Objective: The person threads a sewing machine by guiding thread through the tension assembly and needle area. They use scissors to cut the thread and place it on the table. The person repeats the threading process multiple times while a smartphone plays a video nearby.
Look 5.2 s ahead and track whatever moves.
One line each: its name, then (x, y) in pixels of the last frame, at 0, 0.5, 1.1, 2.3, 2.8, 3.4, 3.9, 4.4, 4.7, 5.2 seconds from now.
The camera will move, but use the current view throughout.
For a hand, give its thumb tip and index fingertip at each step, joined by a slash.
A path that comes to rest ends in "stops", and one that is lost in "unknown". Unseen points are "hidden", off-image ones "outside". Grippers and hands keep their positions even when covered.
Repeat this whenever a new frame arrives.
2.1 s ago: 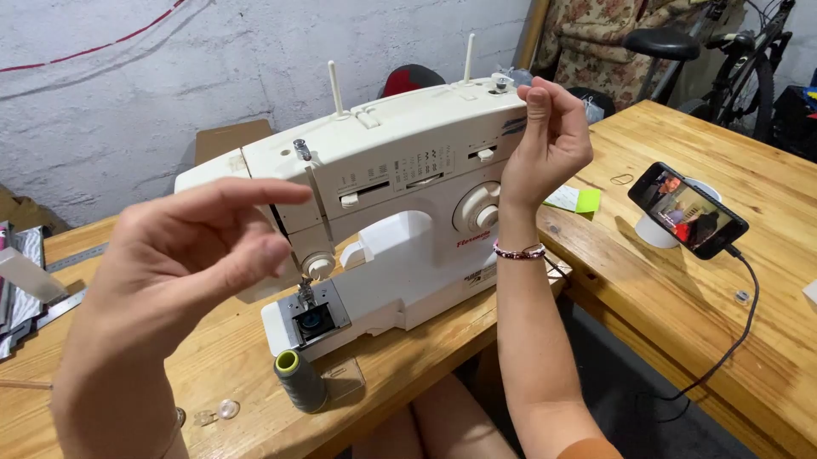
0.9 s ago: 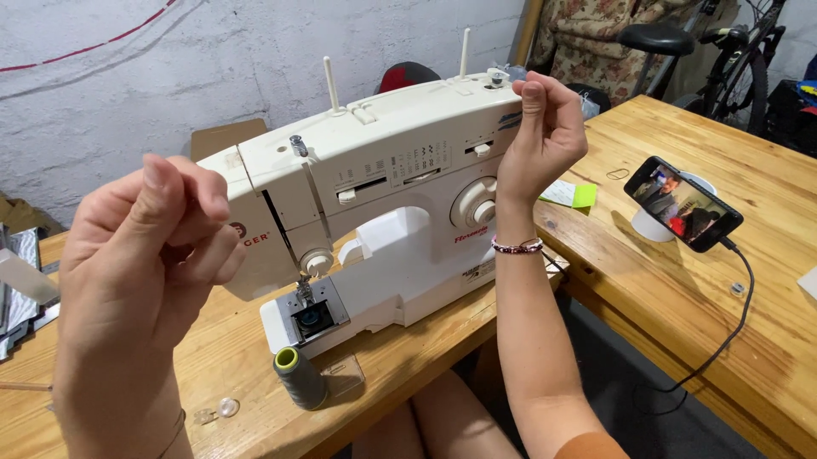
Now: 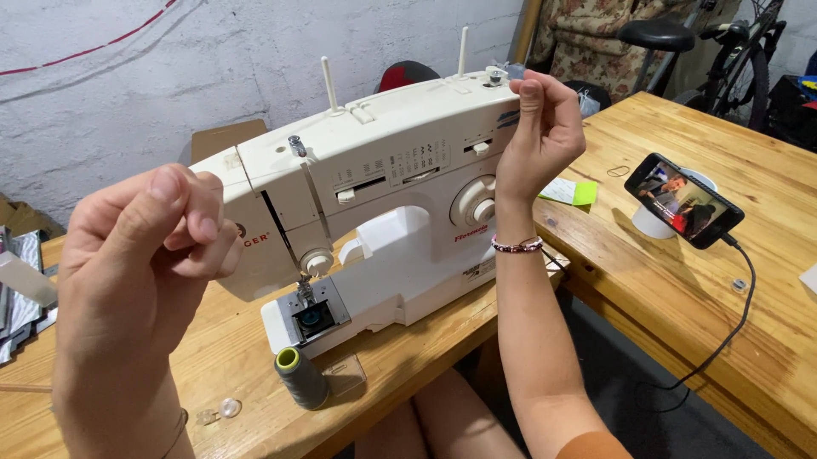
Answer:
left hand: (175, 180)/(200, 242) (175, 185)/(199, 245) (168, 182)/(202, 246) (168, 185)/(196, 246) (167, 184)/(199, 245) (159, 184)/(187, 248) stops

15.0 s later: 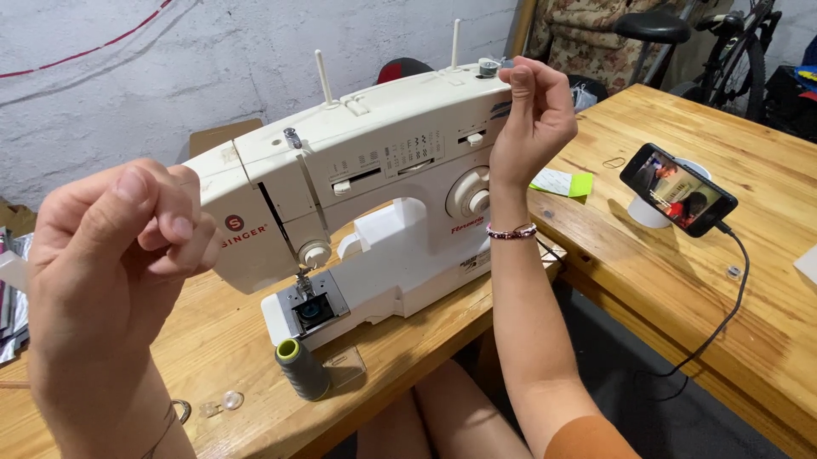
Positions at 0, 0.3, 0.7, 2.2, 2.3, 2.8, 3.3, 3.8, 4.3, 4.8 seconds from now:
metal scissors: hidden hidden hidden hidden hidden hidden hidden (74, 416) outside (423, 324)
left hand: (143, 180)/(173, 243) (143, 181)/(177, 243) (142, 180)/(173, 244) (120, 182)/(163, 245) (117, 182)/(161, 245) (161, 187)/(198, 224) (316, 301)/(313, 241) (208, 344)/(220, 313) (206, 326)/(225, 320) (156, 304)/(179, 296)
right hand: (524, 69)/(516, 64) (524, 69)/(516, 65) (521, 72)/(513, 69) (518, 72)/(512, 69) (517, 74)/(512, 69) (519, 88)/(515, 84) (423, 300)/(421, 300) (184, 433)/(158, 406) (198, 449)/(172, 435) (470, 389)/(457, 366)

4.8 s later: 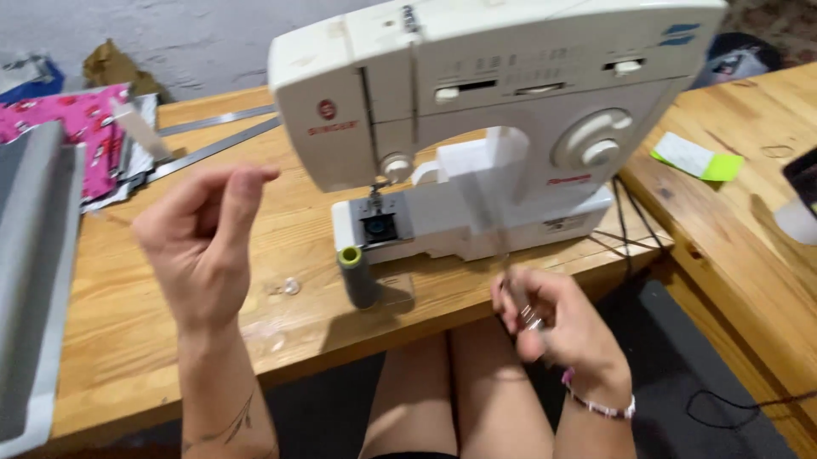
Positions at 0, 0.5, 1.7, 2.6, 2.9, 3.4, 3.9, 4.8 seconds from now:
metal scissors: (506, 270) (606, 149) (461, 271) stops
bobbin with gray thread: outside outside hidden hidden hidden (295, 248) (226, 288) (183, 313)
gray thread strand: hidden (288, 220) (315, 192) (350, 210) (365, 198) hidden hidden hidden
left hand: (249, 172)/(270, 172) (229, 207)/(245, 192) (293, 185)/(303, 189) (334, 211)/(342, 213) (349, 201)/(359, 200) (325, 233)/(320, 238) (313, 282)/(304, 282) (304, 333)/(302, 336)
right hand: (539, 351)/(521, 324) (651, 218)/(577, 248) (490, 268)/(492, 266) outside outside (294, 272)/(272, 252) (167, 316)/(166, 314) (272, 287)/(245, 261)

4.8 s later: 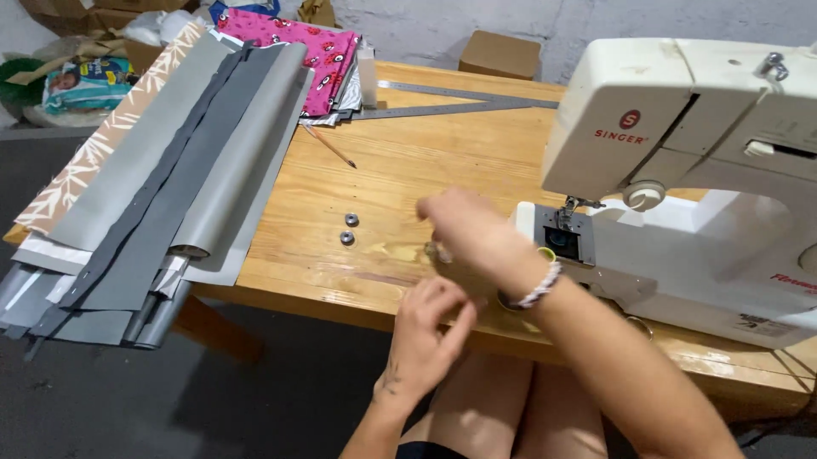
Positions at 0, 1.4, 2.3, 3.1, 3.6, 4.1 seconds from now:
gray thread strand: hidden hidden hidden (776, 114) outside outside
left hand: (473, 305)/(467, 308) (590, 320)/(587, 321) outside/(813, 280) outside outside outside
right hand: (436, 251)/(421, 219) outside outside outside outside outside

